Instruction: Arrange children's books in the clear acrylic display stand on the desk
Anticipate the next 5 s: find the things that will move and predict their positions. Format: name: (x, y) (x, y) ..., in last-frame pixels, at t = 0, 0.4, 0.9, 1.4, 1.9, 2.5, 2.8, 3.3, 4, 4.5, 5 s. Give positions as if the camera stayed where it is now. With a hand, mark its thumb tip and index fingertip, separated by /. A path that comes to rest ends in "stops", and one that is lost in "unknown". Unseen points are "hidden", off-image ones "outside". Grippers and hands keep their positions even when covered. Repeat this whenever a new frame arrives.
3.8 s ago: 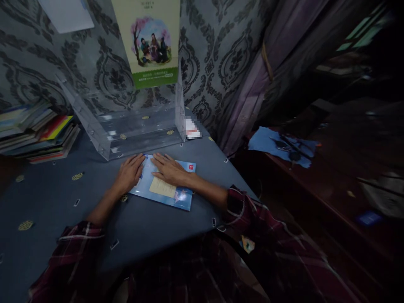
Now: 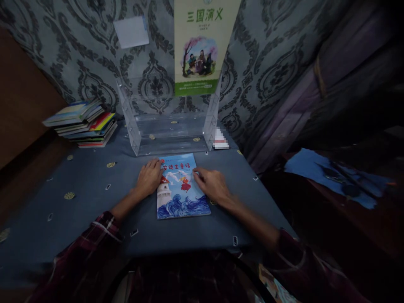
left hand: (161, 169)/(162, 164) (161, 169)/(163, 162) (163, 168)/(171, 161) (175, 166)/(182, 160) (187, 165)/(193, 159) (187, 166)/(192, 161) (188, 181)/(198, 177) (191, 202)/(205, 203) (190, 205)/(203, 209) (184, 210)/(202, 212) (154, 225)/(171, 220)
right hand: (193, 174)/(191, 172) (167, 177)/(164, 166) (167, 175)/(166, 164) (183, 166)/(180, 160) (194, 163)/(188, 153) (197, 162)/(188, 153) (197, 161)/(187, 153) (193, 166)/(186, 159) (212, 222)/(200, 209) (211, 223)/(200, 211) (192, 230)/(181, 218)

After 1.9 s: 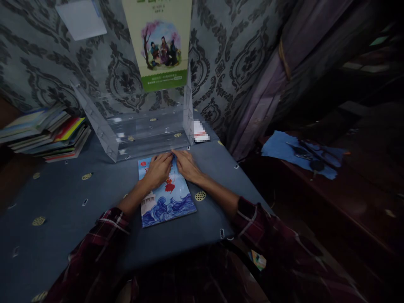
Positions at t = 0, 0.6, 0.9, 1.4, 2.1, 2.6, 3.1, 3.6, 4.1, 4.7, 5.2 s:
blue Andersen fairy tales book: (164, 187) (164, 187) (164, 187) (164, 187) (164, 187) (164, 187) (164, 187) (164, 187) (164, 187) (134, 190) (130, 189)
left hand: (170, 164)/(175, 156) (170, 164)/(175, 158) (171, 180)/(181, 174) (176, 203)/(190, 201) (175, 206)/(188, 207) (170, 211)/(187, 211) (139, 235)/(157, 226) (136, 236)/(151, 226) (149, 223)/(151, 209) (141, 198)/(142, 191) (160, 184)/(156, 179)
right hand: (177, 160)/(169, 151) (180, 159)/(169, 151) (179, 158)/(169, 151) (176, 164)/(168, 157) (198, 219)/(185, 209) (197, 220)/(185, 210) (179, 231)/(167, 221) (159, 243)/(146, 229) (183, 209)/(184, 210) (134, 256)/(132, 251) (167, 177)/(162, 179)

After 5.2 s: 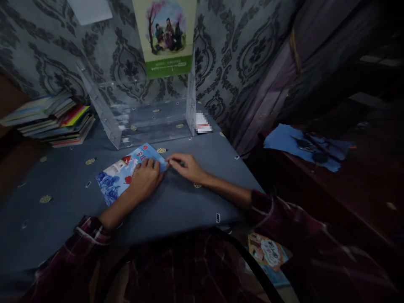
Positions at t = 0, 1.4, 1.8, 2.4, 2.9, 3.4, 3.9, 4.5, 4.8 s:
blue Andersen fairy tales book: (131, 172) (134, 171) (133, 172) (135, 173) (152, 174) (155, 173) stops
left hand: (161, 171)/(157, 167) (157, 169)/(158, 170) (161, 171)/(159, 169) (116, 182)/(116, 175) (153, 203)/(147, 193) (159, 208)/(159, 195) stops
right hand: (168, 163)/(163, 165) (171, 154)/(163, 152) (168, 164)/(161, 162) (169, 168)/(163, 170) (181, 156)/(173, 157) (163, 186)/(155, 191) (167, 194)/(159, 198) (170, 196)/(162, 200) (170, 203)/(163, 206)

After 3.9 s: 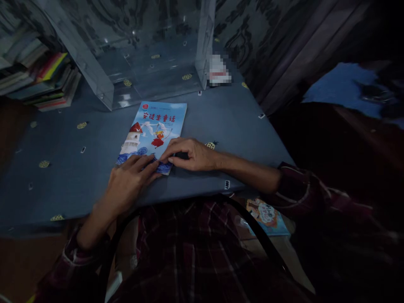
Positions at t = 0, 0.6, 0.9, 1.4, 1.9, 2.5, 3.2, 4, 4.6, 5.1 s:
blue Andersen fairy tales book: (153, 136) (154, 136) (154, 138) (151, 137) (151, 137) (151, 142) (150, 143) (121, 80) (143, 86) (144, 90)
left hand: (159, 172)/(160, 163) (156, 170)/(161, 163) (157, 173)/(160, 164) (156, 166)/(159, 162) (152, 137)/(154, 125) (147, 123)/(148, 115) (143, 117)/(141, 115) (86, 77)/(100, 83) (133, 108)/(140, 110) (141, 125)/(143, 120)
right hand: (168, 159)/(159, 163) (172, 161)/(163, 166) (171, 169)/(164, 172) (172, 180)/(165, 177) (173, 140)/(170, 126) (170, 133)/(173, 113) (167, 131)/(171, 110) (168, 100)/(165, 103) (187, 104)/(183, 114) (185, 101)/(176, 106)

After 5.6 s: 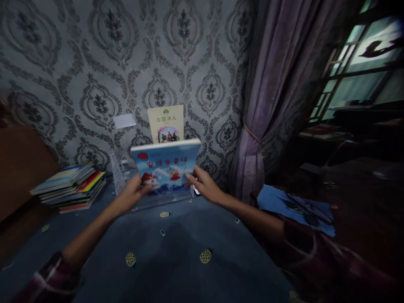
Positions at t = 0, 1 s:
blue Andersen fairy tales book: (166, 168) (166, 116)
left hand: (152, 184)/(152, 179) (157, 127)/(156, 126)
right hand: (183, 174)/(181, 173) (178, 120)/(177, 120)

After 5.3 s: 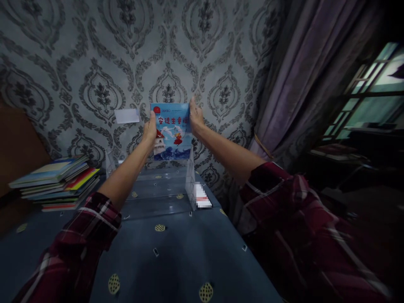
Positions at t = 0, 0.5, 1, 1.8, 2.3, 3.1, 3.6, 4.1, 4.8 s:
light blue book with cream text panel: (47, 171) (47, 171) (47, 171) (47, 171) (48, 170) (40, 173) (38, 192) (49, 242) (58, 244)

